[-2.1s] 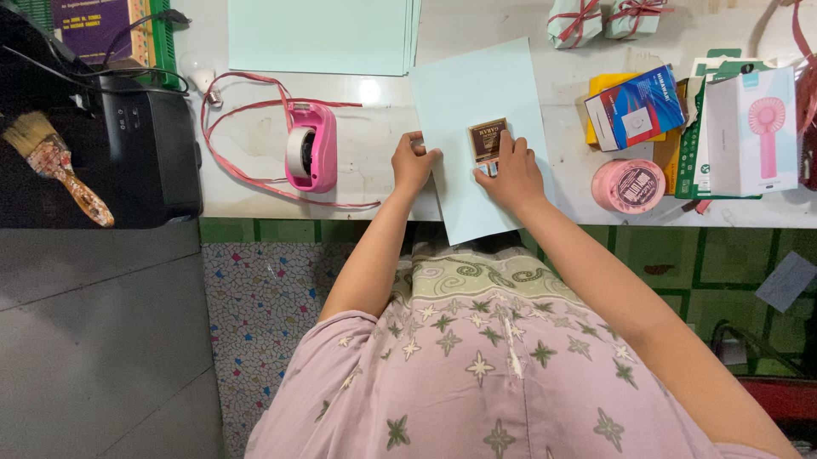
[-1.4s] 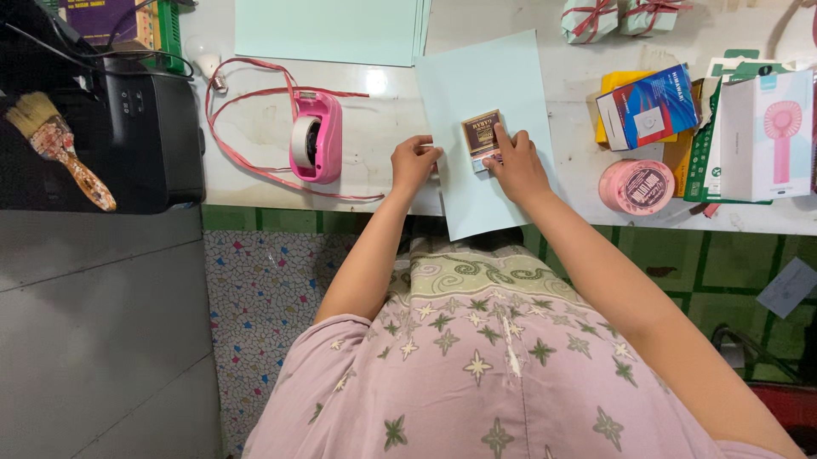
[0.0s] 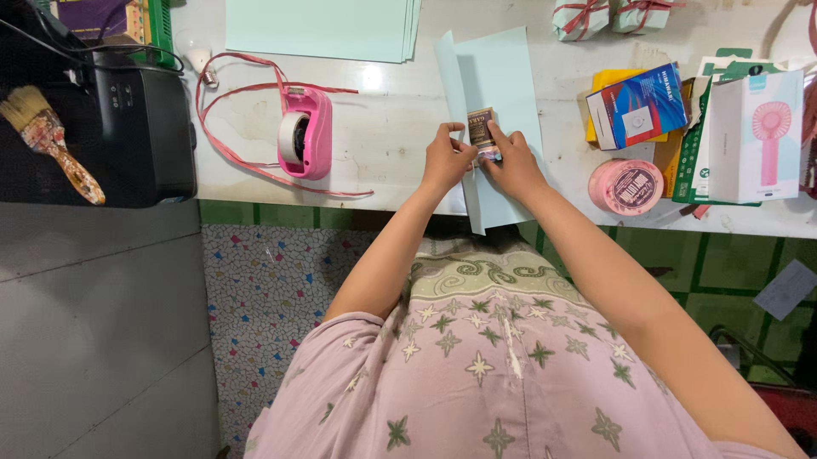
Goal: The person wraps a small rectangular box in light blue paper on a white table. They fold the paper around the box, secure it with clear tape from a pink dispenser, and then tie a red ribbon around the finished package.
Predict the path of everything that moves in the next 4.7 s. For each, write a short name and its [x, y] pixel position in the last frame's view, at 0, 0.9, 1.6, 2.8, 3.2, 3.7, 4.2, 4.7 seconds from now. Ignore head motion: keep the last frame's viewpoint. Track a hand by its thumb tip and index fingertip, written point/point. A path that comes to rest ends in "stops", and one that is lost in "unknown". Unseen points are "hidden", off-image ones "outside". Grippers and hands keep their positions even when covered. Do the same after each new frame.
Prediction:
light blue paper sheet: [493, 129] [490, 128] [487, 128] [490, 130] [480, 130] [474, 132] [492, 130] [494, 130]
left hand: [473, 150]/[461, 128] [474, 143]/[469, 120] [472, 161]/[473, 124] stops
right hand: [484, 165]/[492, 123] [497, 164]/[487, 124] [492, 174]/[479, 147] [517, 142]/[534, 127] [494, 151]/[499, 134] [480, 164]/[478, 138] [524, 146]/[532, 109] [499, 169]/[483, 149]

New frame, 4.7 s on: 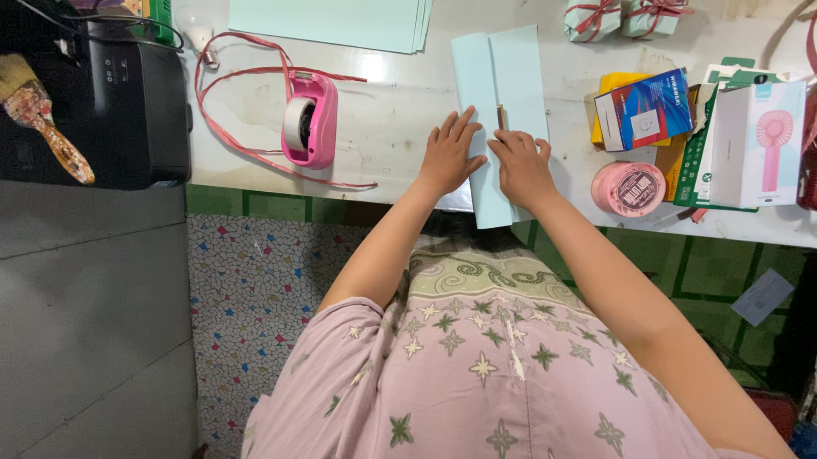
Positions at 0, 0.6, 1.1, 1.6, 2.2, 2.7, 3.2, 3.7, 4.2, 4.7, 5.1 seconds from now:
light blue paper sheet: [503, 126] [482, 130] stops
small brown rectangular box: [502, 129] [488, 136] [464, 142] stops
strip of clear tape: hidden hidden hidden hidden hidden hidden [327, 78] [329, 74] [322, 58] [347, 44] [447, 61]
left hand: [483, 160]/[477, 128] [456, 136]/[438, 110] [368, 133]/[341, 104] [321, 125]/[266, 89] [330, 125]/[263, 81] [332, 130]/[265, 82] [335, 130]/[273, 83] [336, 125]/[270, 82] [335, 128]/[275, 85] [331, 125]/[274, 82] [390, 139]/[382, 117]
right hand: [506, 166]/[491, 144] [486, 150]/[496, 117] [406, 131]/[402, 99] [324, 86]/[308, 72] [318, 94]/[321, 87] [326, 93]/[322, 82] [328, 78]/[326, 69] [330, 64]/[328, 63] [330, 71]/[321, 43] [354, 55]/[347, 32] [451, 80]/[448, 46]

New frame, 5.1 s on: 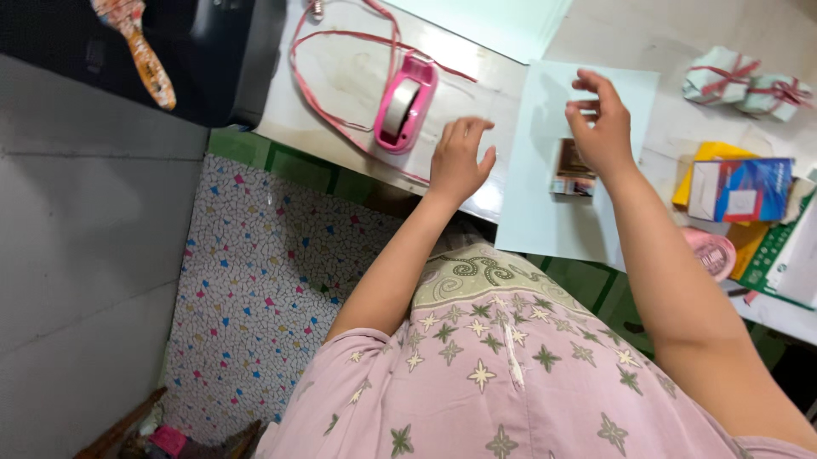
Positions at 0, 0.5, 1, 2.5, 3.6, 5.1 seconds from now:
light blue paper sheet: [576, 163] [576, 163] [581, 167] [574, 165] [587, 172] [591, 170]
left hand: [491, 151]/[490, 127] [517, 181]/[507, 149] [514, 179]/[502, 146] [520, 170]/[489, 143] [536, 179]/[526, 158] [552, 181]/[557, 159]
right hand: [570, 109]/[580, 75] [569, 211]/[575, 180] [573, 207]/[567, 186] [571, 216]/[558, 186] [575, 215]/[561, 186] [569, 216]/[564, 203]

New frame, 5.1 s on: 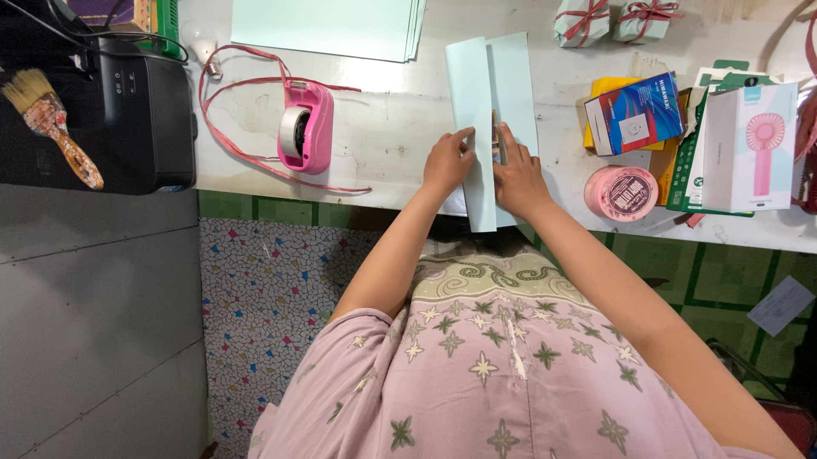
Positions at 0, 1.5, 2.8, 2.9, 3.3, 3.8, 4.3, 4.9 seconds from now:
strip of clear tape: hidden hidden [525, 80] [524, 83] [527, 79] [514, 81] [504, 80] [495, 81]
left hand: [471, 153]/[471, 131] [488, 152]/[490, 117] stops
right hand: [498, 180]/[489, 170] [519, 124]/[533, 107] [519, 115]/[535, 46] [519, 115]/[529, 48] [525, 120]/[541, 37] [513, 121]/[523, 39] [510, 119]/[512, 36] [502, 125]/[488, 41]

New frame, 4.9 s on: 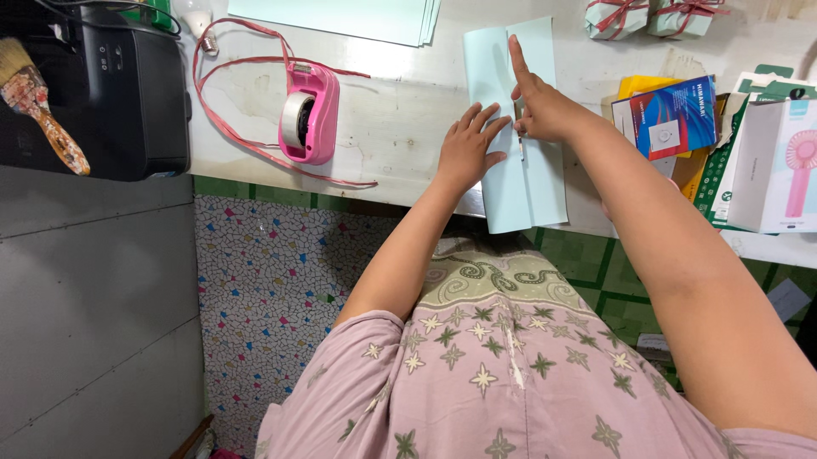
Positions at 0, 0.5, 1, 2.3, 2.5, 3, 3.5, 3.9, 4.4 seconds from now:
left hand: [503, 158]/[507, 117] [501, 159]/[505, 118] [497, 155]/[513, 122] [503, 163]/[513, 129] [505, 162]/[509, 131] [505, 161]/[519, 125] [502, 169]/[517, 131] [503, 170]/[517, 131] [501, 138]/[500, 126]
right hand: [520, 129]/[513, 39] [515, 132]/[512, 42] [514, 129]/[551, 101] [515, 141]/[520, 127] [515, 139]/[519, 124] [544, 138]/[556, 116] [546, 147]/[555, 143] [536, 148]/[545, 151] [514, 155]/[519, 151]

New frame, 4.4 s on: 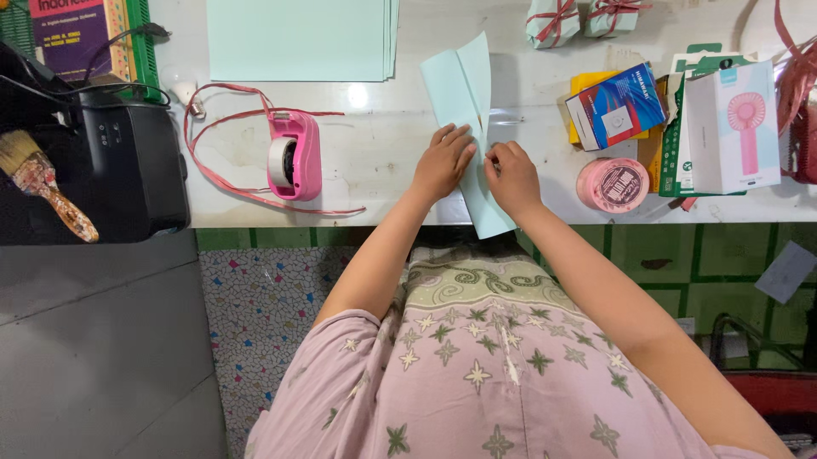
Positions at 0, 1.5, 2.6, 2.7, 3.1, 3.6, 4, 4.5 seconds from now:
light blue paper sheet: [471, 136] [487, 134] [468, 142] [469, 142] [466, 145] [466, 147] [463, 157] [463, 160]
left hand: [473, 148]/[471, 138] [463, 160]/[472, 138] [453, 130]/[450, 130] [457, 127]/[450, 134] [463, 143]/[444, 138] [451, 144]/[443, 134] [450, 185]/[448, 173] [461, 206]/[445, 186]
right hand: [486, 162]/[490, 157] [503, 115]/[522, 113] [468, 144]/[469, 134] [469, 147]/[468, 137] [479, 177]/[465, 158] [489, 200]/[466, 168] [487, 210]/[463, 179] [481, 213]/[457, 183]

